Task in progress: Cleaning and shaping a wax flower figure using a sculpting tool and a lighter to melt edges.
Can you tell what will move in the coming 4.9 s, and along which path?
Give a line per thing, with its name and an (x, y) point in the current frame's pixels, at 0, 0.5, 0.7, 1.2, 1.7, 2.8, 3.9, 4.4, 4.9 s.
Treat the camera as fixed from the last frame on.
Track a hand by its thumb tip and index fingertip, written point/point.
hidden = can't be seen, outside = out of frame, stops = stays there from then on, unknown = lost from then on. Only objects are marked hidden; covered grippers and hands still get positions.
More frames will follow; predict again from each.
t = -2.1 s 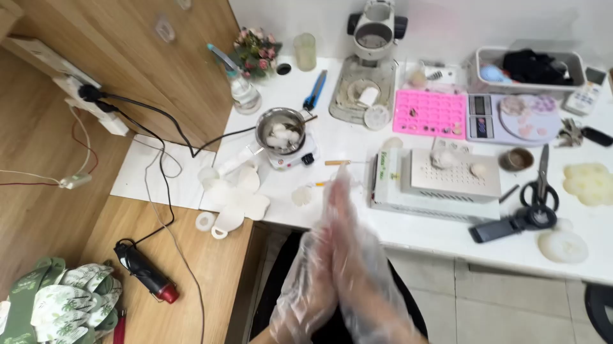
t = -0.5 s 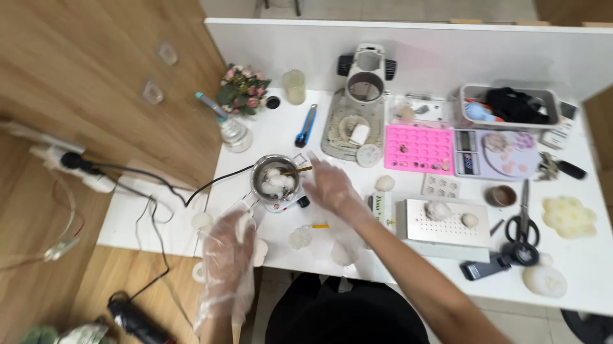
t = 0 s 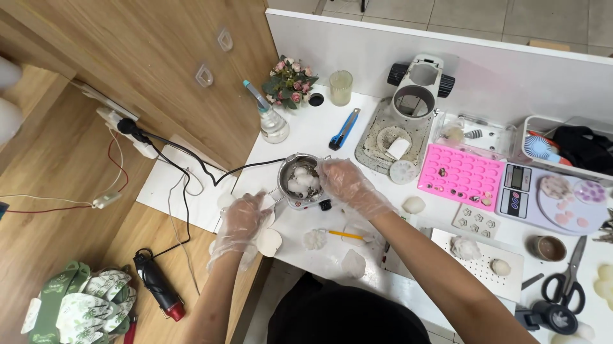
flat white wax flower: (315, 239) (315, 239) (315, 239) (315, 239) (315, 239) (315, 239) hidden (339, 260) (484, 276)
white wax rose: (466, 247) (466, 247) (466, 247) (466, 247) (466, 247) (466, 247) (466, 247) (474, 264) outside
gold stirring spoon: (316, 172) (313, 180) (301, 171) (302, 169) (302, 167) (335, 192) stops
left hand: (270, 210)/(261, 188) (266, 207)/(259, 186) (265, 207)/(258, 186) (266, 205)/(259, 187) (264, 205)/(257, 186) (287, 217)/(269, 191) (337, 266)/(320, 246) (343, 263)/(341, 253) (484, 284)/(479, 261)
right hand: (323, 173)/(326, 171) (324, 189)/(323, 184) (309, 178)/(314, 176) (326, 170)/(330, 166) (313, 167)/(319, 167) (447, 220)/(453, 206) (506, 309)/(540, 282) (478, 267)/(478, 245) outside

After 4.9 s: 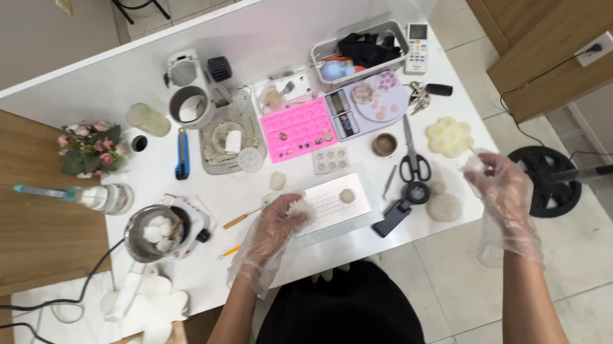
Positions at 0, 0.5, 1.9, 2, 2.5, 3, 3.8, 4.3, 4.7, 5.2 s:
flat white wax flower: (300, 210) (310, 200) (275, 210) (275, 210) (275, 210) (273, 198) (247, 162) (240, 163) (237, 162) (232, 161)
white wax rose: (476, 167) (458, 160) (432, 166) stops
wooden-handled needle tool: (239, 219) (239, 219) (241, 211) (270, 223) (352, 204) (364, 201) (314, 187) (311, 187) (311, 191) (310, 193)
left hand: (307, 215)/(301, 197) (312, 205)/(306, 184) (227, 207)/(231, 203) (241, 216)/(249, 211) (288, 206)/(276, 183) (286, 209)/(273, 189) (230, 170)/(240, 150) (224, 174)/(233, 152) stops
right hand: (464, 172)/(479, 156) (458, 166)/(465, 155) (336, 222)/(338, 198) (299, 238)/(296, 205) (338, 211)/(339, 200) (357, 206)/(358, 197) (300, 194)/(306, 184) (294, 194)/(301, 184) (293, 197)/(296, 188) (290, 197)/(294, 187)

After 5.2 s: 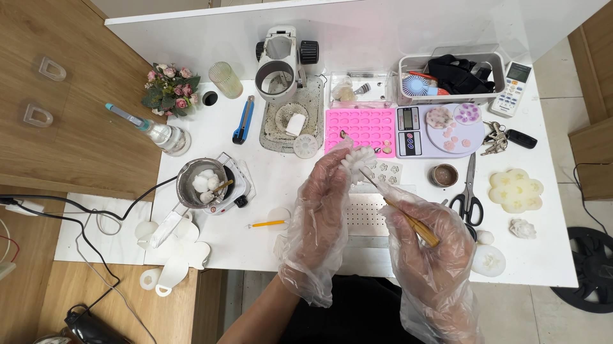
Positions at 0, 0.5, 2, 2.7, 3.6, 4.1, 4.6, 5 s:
flat white wax flower: (358, 161) (360, 163) (392, 201) (393, 212) (391, 185) (360, 172) (356, 173) (363, 180)
wooden-handled needle tool: (406, 216) (407, 215) hidden hidden (407, 193) (401, 189) (395, 192) (392, 195)
left hand: (342, 171)/(350, 150) (343, 169)/(352, 151) (381, 195)/(402, 170) (381, 226)/(405, 191) (377, 199)/(394, 157) (344, 178)/(367, 144) (336, 176)/(357, 145) (342, 185)/(363, 150)
right hand: (396, 215)/(405, 207) (397, 214)/(402, 208) (418, 218)/(400, 192) (422, 218)/(413, 192) (418, 193)/(412, 189) (399, 195)/(409, 184) (388, 196)/(398, 189) (380, 199)/(393, 192)

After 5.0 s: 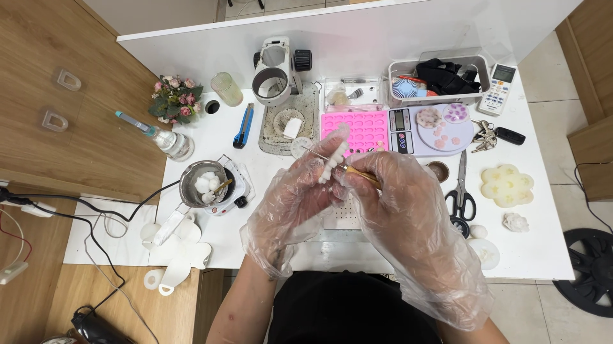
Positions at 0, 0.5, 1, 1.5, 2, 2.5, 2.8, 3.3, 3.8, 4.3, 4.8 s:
flat white wax flower: (333, 162) (339, 175) (340, 175) (318, 141) (324, 140) (328, 131) (314, 169) (336, 196) (351, 202) (351, 184) (351, 184)
wooden-handled needle tool: (356, 172) (368, 180) (382, 184) (414, 193) (385, 186) (373, 170) (349, 203) (446, 216) (426, 199) (410, 187) (410, 187)
small plastic bag of wicks: (337, 97) (337, 97) (337, 97) (337, 97) (337, 97) (337, 97) (337, 97) (337, 97) (337, 97) (337, 97) (333, 78)
left hand: (314, 167)/(338, 139) (322, 182)/(339, 150) (325, 189)/(339, 153) (333, 163)/(316, 117) (337, 159)/(326, 132) (333, 164)/(332, 133) (319, 185)/(321, 163) (336, 198)/(334, 200) (358, 210)/(337, 193) (340, 94)/(338, 103) (336, 75)/(331, 78)
right hand: (345, 176)/(357, 170) (357, 184)/(365, 176) (379, 190)/(377, 180) (406, 195)/(406, 182) (373, 187)/(382, 174) (382, 178)/(376, 175) (355, 214)/(350, 206) (441, 225)/(442, 219) (423, 205)/(423, 198) (427, 196)/(430, 194) (425, 195)/(422, 189)

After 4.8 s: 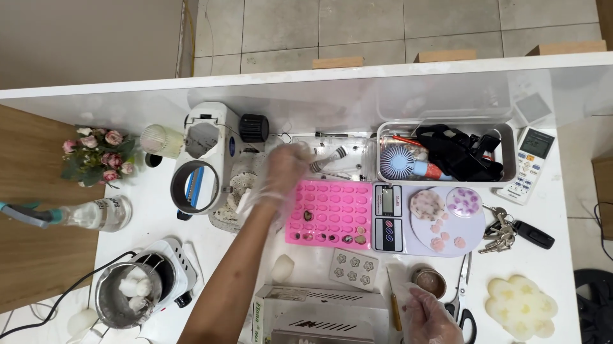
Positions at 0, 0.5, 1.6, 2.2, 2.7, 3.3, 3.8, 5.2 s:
small plastic bag of wicks: (303, 151) (306, 148) (335, 157) (334, 191) (332, 251) (363, 211) (349, 156) (306, 225)
left hand: (305, 152)/(298, 159) (305, 149)/(306, 151) (329, 163)/(323, 164) (347, 158)/(341, 159) (326, 251)/(323, 259) outside (226, 316)/(242, 284) outside
right hand: (416, 303)/(414, 290) (411, 301)/(410, 290) (410, 304)/(408, 287) (411, 297)/(411, 284) (340, 300)/(364, 283) (373, 229)/(369, 202) (353, 157)/(357, 155) outside

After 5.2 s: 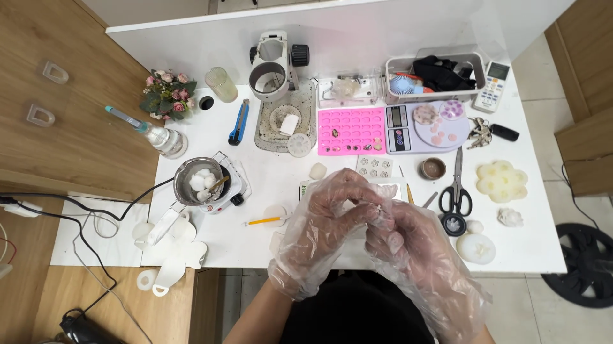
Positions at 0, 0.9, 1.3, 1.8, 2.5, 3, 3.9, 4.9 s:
flat white wax flower: (350, 196) (350, 196) (342, 198) (368, 185) (382, 184) (349, 202) hidden hidden
small thin candle wick: (379, 209) (399, 243) (398, 236) (391, 200) (397, 199) (395, 188) (396, 205) (388, 212)
left hand: (377, 214)/(379, 202) (356, 210)/(346, 178) (351, 206)/(348, 189) (360, 188)/(357, 166) (372, 193)/(365, 167) (348, 197)/(346, 179) (383, 207)/(391, 196) (376, 223)/(384, 212)
right hand: (388, 205)/(387, 221) (412, 242)/(405, 244) (406, 232)/(400, 237) (399, 212)/(403, 206) (405, 205)/(410, 199) (421, 198)/(414, 195) (403, 209)/(401, 208) (391, 217)/(394, 226)

